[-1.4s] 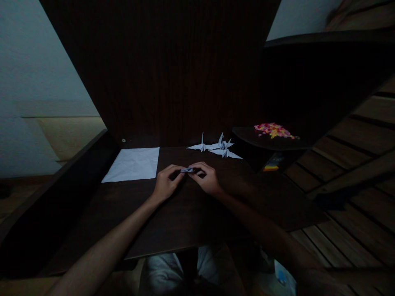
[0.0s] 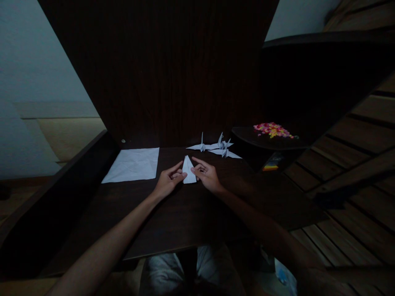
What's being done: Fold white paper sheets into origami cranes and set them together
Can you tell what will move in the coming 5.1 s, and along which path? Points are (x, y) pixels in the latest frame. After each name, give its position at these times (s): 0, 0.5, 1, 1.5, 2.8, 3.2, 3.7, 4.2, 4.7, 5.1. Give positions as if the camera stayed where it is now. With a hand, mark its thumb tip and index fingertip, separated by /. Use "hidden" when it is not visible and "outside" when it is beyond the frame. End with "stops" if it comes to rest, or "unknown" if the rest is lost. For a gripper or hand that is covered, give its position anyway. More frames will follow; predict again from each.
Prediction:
left hand: (186, 175)/(183, 162) (184, 172)/(178, 160) (184, 174)/(181, 159) (186, 173)/(186, 170) (185, 172)/(180, 171) (185, 173)/(188, 172) (188, 175)/(184, 164) (186, 174)/(181, 158) (186, 175)/(180, 168) (184, 175)/(184, 173)
right hand: (192, 169)/(191, 158) (189, 173)/(189, 161) (190, 172)/(188, 159) (191, 171)/(189, 169) (192, 170)/(191, 166) (190, 173)/(188, 170) (190, 173)/(192, 155) (190, 173)/(190, 163) (190, 173)/(191, 162) (191, 173)/(189, 175)

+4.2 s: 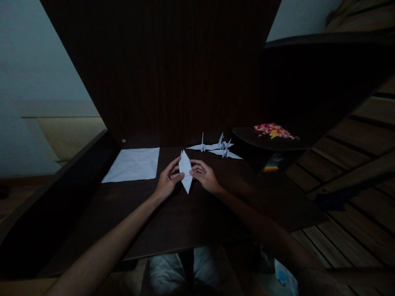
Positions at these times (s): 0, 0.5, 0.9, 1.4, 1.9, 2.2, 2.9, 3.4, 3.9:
left hand: (186, 174)/(181, 158) (186, 175)/(180, 168) (184, 175)/(184, 173) (182, 173)/(178, 171) (187, 174)/(185, 176) (188, 176)/(186, 176) (182, 173)/(186, 174) (188, 174)/(186, 176) (188, 176)/(184, 179)
right hand: (190, 173)/(190, 163) (190, 173)/(191, 162) (191, 173)/(189, 176) (189, 175)/(190, 173) (190, 174)/(195, 167) (190, 171)/(191, 169) (192, 172)/(195, 175) (189, 173)/(191, 173) (189, 175)/(193, 179)

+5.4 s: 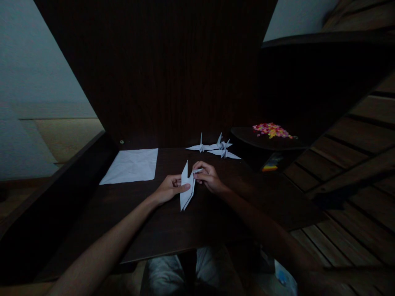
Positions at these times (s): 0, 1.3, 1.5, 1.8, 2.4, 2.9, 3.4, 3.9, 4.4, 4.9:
white origami crane: (187, 187) (184, 182) (185, 183) (182, 184) (181, 184) (184, 176) (187, 175) (187, 172) (189, 177) (190, 177)
left hand: (191, 188)/(193, 184) (191, 183)/(189, 181) (191, 183)/(190, 180) (190, 181)/(188, 181) (190, 181)/(189, 182) (185, 175)/(184, 176) (187, 179)/(187, 176) (186, 178)/(179, 164) (189, 182)/(185, 173) (189, 183)/(189, 173)
right hand: (194, 176)/(196, 172) (190, 171)/(191, 173) (191, 172)/(191, 174) (188, 174)/(190, 178) (189, 174)/(192, 184) (195, 164)/(191, 178) (188, 172)/(186, 173) (192, 170)/(195, 171) (187, 176)/(189, 179) (188, 175)/(189, 178)

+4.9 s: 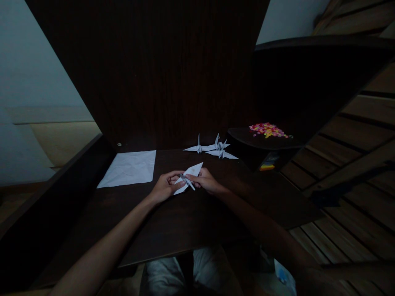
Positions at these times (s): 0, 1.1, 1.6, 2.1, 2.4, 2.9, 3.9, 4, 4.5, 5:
left hand: (187, 184)/(187, 175) (186, 185)/(186, 173) (186, 183)/(180, 173) (185, 184)/(180, 174) (185, 183)/(180, 173) (185, 184)/(181, 173) (184, 182)/(179, 170) stops
right hand: (186, 176)/(187, 179) (188, 173)/(190, 177) (188, 172)/(190, 176) (188, 172)/(191, 175) (189, 171)/(190, 175) (189, 172)/(192, 175) (190, 170)/(192, 173) stops

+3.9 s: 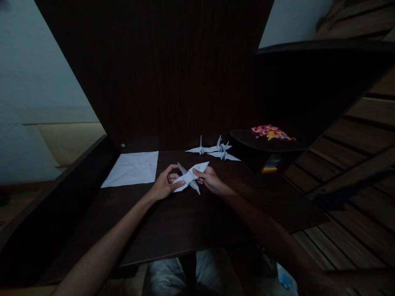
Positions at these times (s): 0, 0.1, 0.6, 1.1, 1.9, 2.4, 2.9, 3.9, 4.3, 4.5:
white origami crane: (189, 177) (189, 177) (188, 176) (188, 178) (188, 183) (188, 184) (186, 180) (182, 173) (183, 174) (185, 178)
right hand: (192, 171)/(194, 174) (192, 171)/(194, 174) (192, 169)/(195, 173) (192, 170)/(192, 173) (190, 181)/(194, 178) (190, 182)/(194, 178) (192, 174)/(192, 176) (204, 159)/(203, 162) (191, 173)/(194, 175) (194, 176)/(196, 182)

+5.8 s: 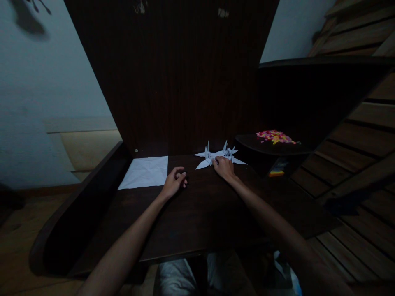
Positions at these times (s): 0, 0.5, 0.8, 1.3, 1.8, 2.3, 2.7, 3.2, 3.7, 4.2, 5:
white square paper sheet: (146, 172) (146, 172) (146, 172) (146, 172) (145, 172) (147, 171) (166, 171) (187, 187) (192, 188) (193, 187) (195, 186)
left hand: (187, 173)/(184, 169) (180, 173)/(179, 167) (173, 172)/(168, 164) (169, 172)/(162, 170) (166, 172)/(162, 174) (166, 169)/(164, 171) (183, 175)/(183, 177) (210, 200)/(208, 203) (177, 168)/(165, 160) (178, 176)/(178, 174) (178, 175)/(165, 160)
right hand: (214, 160)/(215, 163) (214, 169)/(220, 172) (206, 178)/(208, 185) (203, 179)/(204, 183) (203, 180)/(204, 184) (195, 179)/(201, 187) (198, 178)/(198, 182) (201, 178)/(201, 176) (206, 177)/(204, 171) (204, 178)/(202, 174) (206, 187)/(203, 179)

